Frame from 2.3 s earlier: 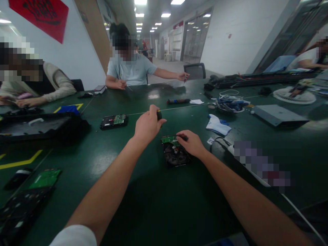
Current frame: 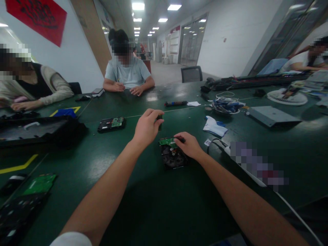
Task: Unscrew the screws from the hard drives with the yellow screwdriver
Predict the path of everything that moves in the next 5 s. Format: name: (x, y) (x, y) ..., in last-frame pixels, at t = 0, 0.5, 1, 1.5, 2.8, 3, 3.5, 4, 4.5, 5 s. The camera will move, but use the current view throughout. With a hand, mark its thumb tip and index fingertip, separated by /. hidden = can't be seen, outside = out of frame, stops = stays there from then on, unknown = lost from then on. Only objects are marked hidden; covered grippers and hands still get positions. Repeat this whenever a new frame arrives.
left hand: (161, 120)/(164, 115) (164, 123)/(161, 115) (160, 122)/(163, 112) (158, 122)/(163, 112) (162, 123)/(161, 116) (164, 125)/(162, 115) (159, 122)/(162, 114) (161, 122)/(160, 115) (164, 124)/(160, 114) (164, 123)/(157, 114)

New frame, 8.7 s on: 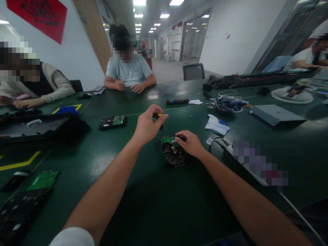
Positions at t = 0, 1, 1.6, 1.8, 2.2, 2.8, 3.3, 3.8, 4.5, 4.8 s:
left hand: (166, 116)/(162, 114) (169, 116)/(168, 119) (167, 116)/(167, 119) stops

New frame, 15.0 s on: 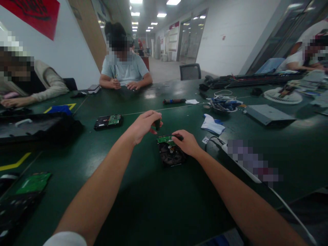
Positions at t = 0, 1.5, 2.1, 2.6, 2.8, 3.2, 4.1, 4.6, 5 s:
left hand: (163, 115)/(162, 119) (159, 115)/(161, 118) stops

